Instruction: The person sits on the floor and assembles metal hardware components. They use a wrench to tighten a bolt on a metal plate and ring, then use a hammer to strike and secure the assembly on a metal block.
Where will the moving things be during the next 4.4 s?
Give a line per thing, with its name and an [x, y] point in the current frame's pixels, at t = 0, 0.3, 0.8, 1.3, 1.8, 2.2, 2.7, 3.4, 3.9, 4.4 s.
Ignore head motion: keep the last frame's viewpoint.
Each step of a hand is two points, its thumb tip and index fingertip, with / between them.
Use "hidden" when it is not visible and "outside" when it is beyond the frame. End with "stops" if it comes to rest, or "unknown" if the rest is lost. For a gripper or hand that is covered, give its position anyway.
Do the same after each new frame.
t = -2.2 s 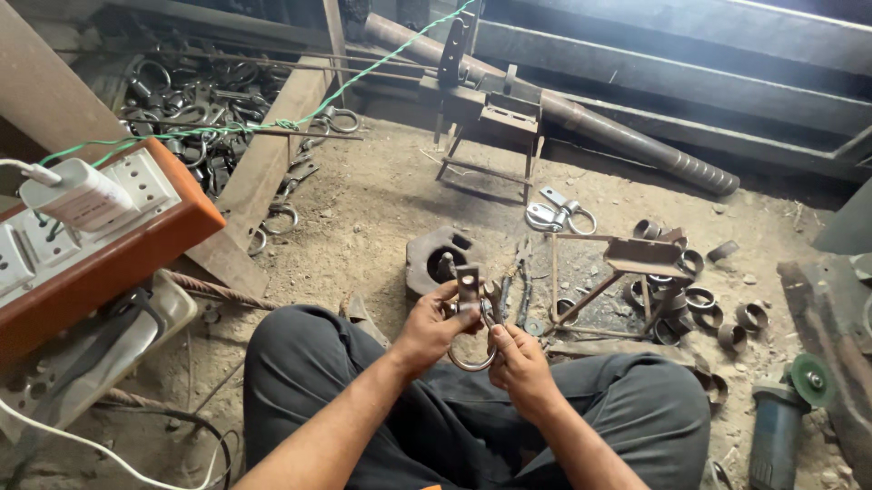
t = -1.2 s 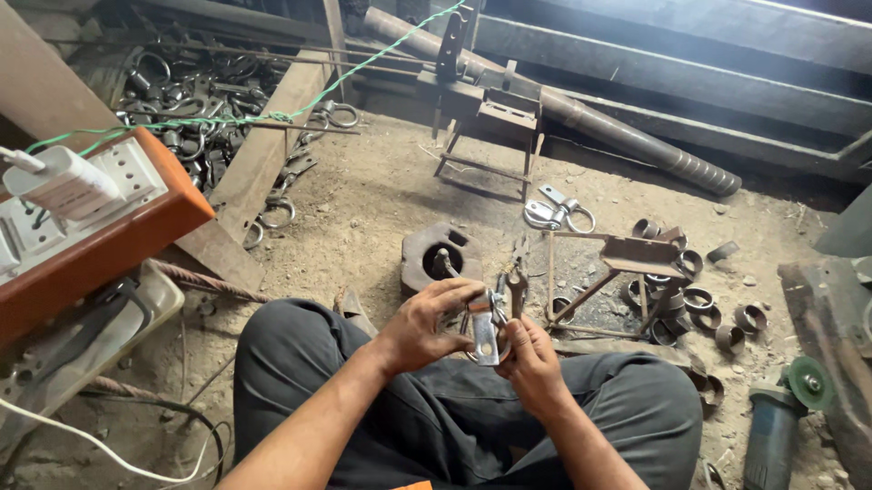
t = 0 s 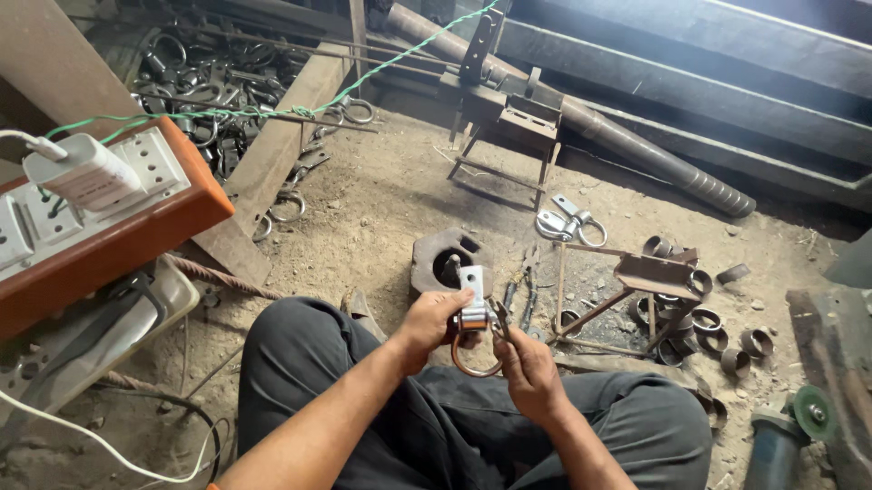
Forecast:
steel ring with bolted plate: [473, 320] [467, 324] [463, 301] [464, 300] [477, 313] [466, 304] [498, 282] [520, 299] [518, 290] [557, 258]
rusty open-end wrench: [503, 327] [496, 332] [497, 335] [561, 335] [527, 324] [540, 322] [583, 328] [592, 328] [595, 323] [633, 337]
left hand: [469, 291]/[480, 317] [466, 287]/[465, 300] [449, 274]/[454, 280] [456, 280]/[459, 284] [464, 294]/[461, 289] [447, 272]/[454, 281] [523, 254]/[525, 245] [562, 287]/[566, 277] [558, 278]/[563, 274] [588, 251]/[593, 256]
right hand: [499, 340]/[500, 348] [501, 344]/[498, 353] [528, 368]/[522, 360] [545, 340]/[534, 337] [509, 340]/[491, 343] [517, 334]/[501, 335] [571, 340]/[558, 354] [558, 337]/[563, 321] [599, 338]/[570, 338] [624, 337]/[609, 341]

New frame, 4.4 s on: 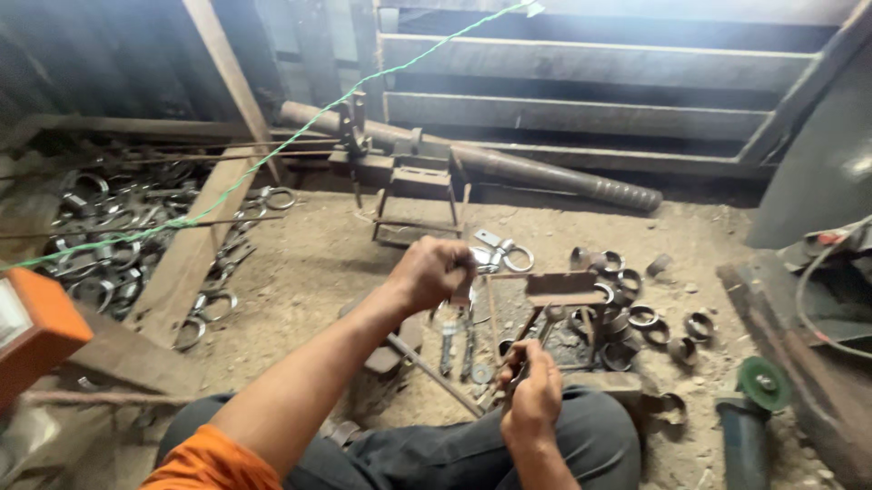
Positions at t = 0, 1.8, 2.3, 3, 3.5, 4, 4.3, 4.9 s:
steel ring with bolted plate: [466, 279] [464, 239] stops
steel ring with bolted plate: hidden hidden hidden [297, 272] [377, 301] [371, 345] [386, 388] [352, 381]
rusty open-end wrench: [540, 340] [441, 359] [426, 362] [435, 348] [462, 333] [423, 374] [411, 381] [358, 413]
right hand: [532, 342]/[519, 350] [421, 370]/[409, 381] [419, 369]/[407, 379] [429, 351]/[420, 361] [459, 337]/[444, 350] [420, 363]/[397, 382] [387, 399]/[384, 400] [362, 420]/[365, 408]

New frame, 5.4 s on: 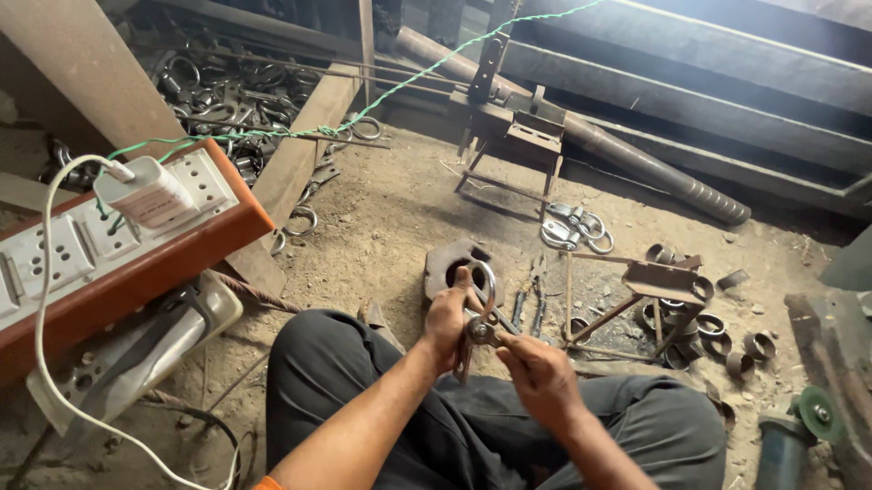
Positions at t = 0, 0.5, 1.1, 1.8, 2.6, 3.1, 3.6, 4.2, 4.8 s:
steel ring with bolted plate: [476, 323] [471, 327] [465, 313] [455, 308] [460, 307] [457, 309] [455, 310] [461, 318] [453, 306]
rusty open-end wrench: [501, 344] [496, 343] [497, 326] [465, 333] [471, 341] [468, 350] [457, 348] [476, 340] [461, 340]
left hand: [458, 270]/[476, 306] [459, 265]/[468, 308] [444, 258]/[455, 299] [407, 265]/[434, 294] [421, 263]/[444, 299] [412, 278]/[449, 299] [408, 268]/[438, 295] [440, 260]/[459, 305] [413, 263]/[437, 298]
right hand: [501, 349]/[500, 333] [499, 354]/[497, 337] [497, 339]/[499, 332] [471, 336]/[476, 355] [481, 349]/[483, 374] [476, 341]/[463, 364] [465, 339]/[460, 369] [476, 349]/[494, 370] [469, 344]/[463, 374]

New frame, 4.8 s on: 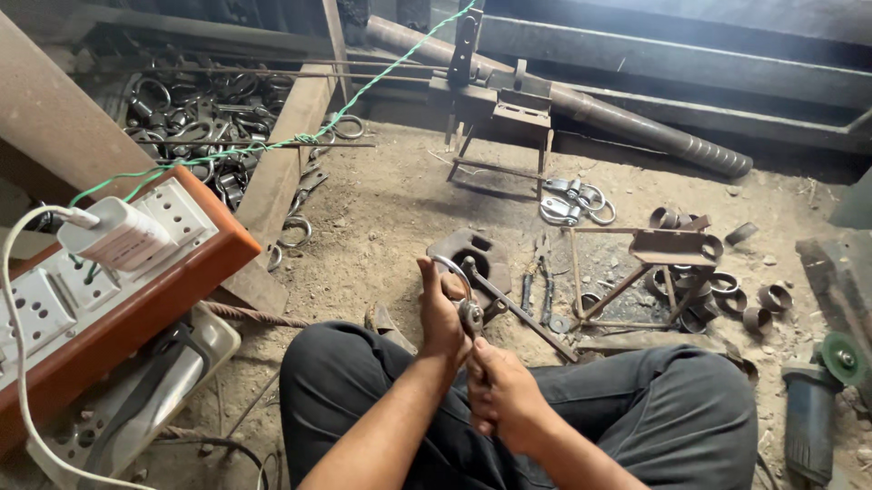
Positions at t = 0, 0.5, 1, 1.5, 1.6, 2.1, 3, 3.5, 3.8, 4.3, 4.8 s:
steel ring with bolted plate: [463, 302] [466, 308] [479, 323] [477, 300] [476, 297] [464, 295] [471, 301] [482, 324] [490, 313] [496, 307] [494, 305]
rusty open-end wrench: [476, 336] [480, 333] [503, 335] [500, 334] [487, 336] [475, 327] [481, 333] [540, 336] [527, 321] [540, 310] [538, 308]
left hand: [417, 263]/[446, 295] [421, 258]/[450, 291] [474, 265]/[486, 316] [435, 255]/[457, 288] [431, 260]/[456, 290] [416, 263]/[449, 288] [425, 268]/[454, 297] [468, 264]/[480, 302] [468, 270]/[486, 301] [470, 269]/[489, 298] [465, 266]/[486, 293]
right hand: [485, 339]/[482, 370] [487, 332]/[498, 366] [508, 345]/[534, 353] [509, 331]/[510, 360] [495, 332]/[491, 362] [477, 327]/[472, 358] [490, 334]/[486, 366] [520, 348]/[526, 341] [502, 330]/[498, 331] [510, 323]/[508, 320] [510, 319]/[506, 316]

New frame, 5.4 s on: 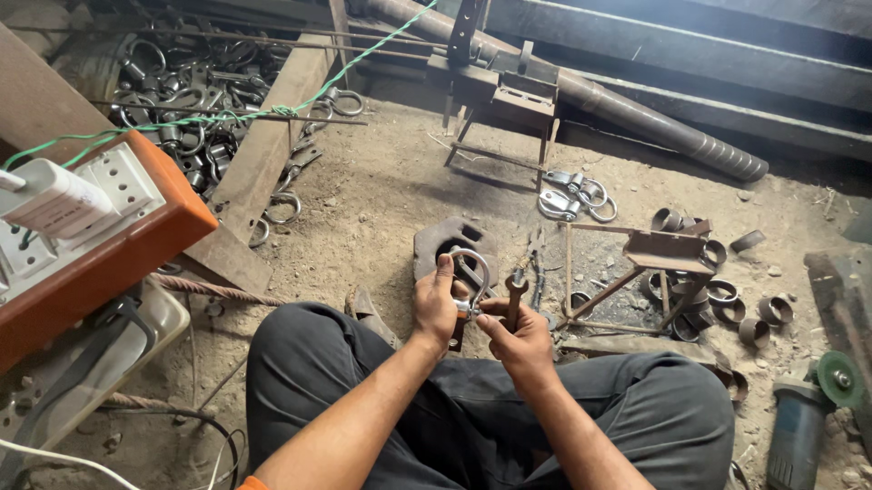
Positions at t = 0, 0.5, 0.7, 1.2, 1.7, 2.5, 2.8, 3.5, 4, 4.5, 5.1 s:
steel ring with bolted plate: [466, 301] [461, 299] [464, 296] [461, 304] [460, 309] [458, 308] [456, 308] [450, 303] [445, 289] [434, 282] [428, 286]
rusty open-end wrench: [514, 305] [516, 307] [502, 307] [579, 316] [531, 351] [618, 395] [602, 386] [472, 337] [492, 276] stops
metal-handled hammer: [471, 278] [471, 278] [471, 278] [471, 278] [471, 278] [471, 278] [471, 278] [471, 278] [475, 296] [474, 278] [529, 336]
left hand: [440, 257]/[461, 289] [432, 254]/[458, 284] [433, 254]/[460, 279] [433, 252]/[458, 275] [436, 255]/[457, 280] [436, 257]/[454, 284] [430, 258]/[450, 282] [430, 250]/[449, 275] [410, 243]/[433, 267] [391, 237]/[417, 268] [386, 241]/[410, 272]
right hand: [480, 318]/[480, 308] [491, 317]/[496, 311] [500, 316]/[492, 308] [550, 332]/[545, 320] [530, 335]/[528, 324] [530, 365]/[520, 354] [536, 366]/[530, 355] [504, 347]/[501, 330] [499, 286]/[501, 273] [515, 296]/[516, 294] [572, 354]/[580, 320]

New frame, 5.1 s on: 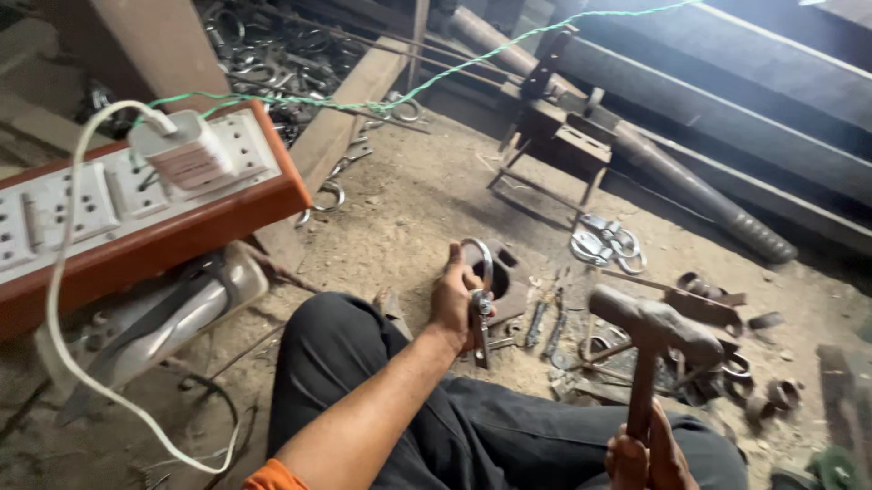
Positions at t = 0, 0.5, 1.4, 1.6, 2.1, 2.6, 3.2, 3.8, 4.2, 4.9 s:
steel ring with bolted plate: [482, 301] [490, 302] [510, 319] [521, 304] [521, 296] [497, 310] [489, 285] [492, 283] stops
metal-handled hammer: [643, 381] [646, 393] [564, 329] [576, 311] [557, 302] [518, 309] [568, 291] [611, 281] [599, 274] [544, 313]
left hand: [450, 248]/[468, 283] [462, 251]/[477, 284] [499, 273]/[509, 294] [512, 275]/[509, 276] [516, 292]/[514, 289] [505, 322]/[490, 312] [481, 300]/[474, 293] [482, 299]/[474, 296] stops
right hand: [627, 401]/[640, 369] [583, 407]/[593, 376] [520, 367]/[536, 356] [541, 342]/[556, 330] [528, 326]/[542, 325] [515, 341]/[514, 327] [567, 320]/[561, 314] [599, 317]/[605, 291] [585, 322]/[594, 290] [542, 331]/[546, 309]

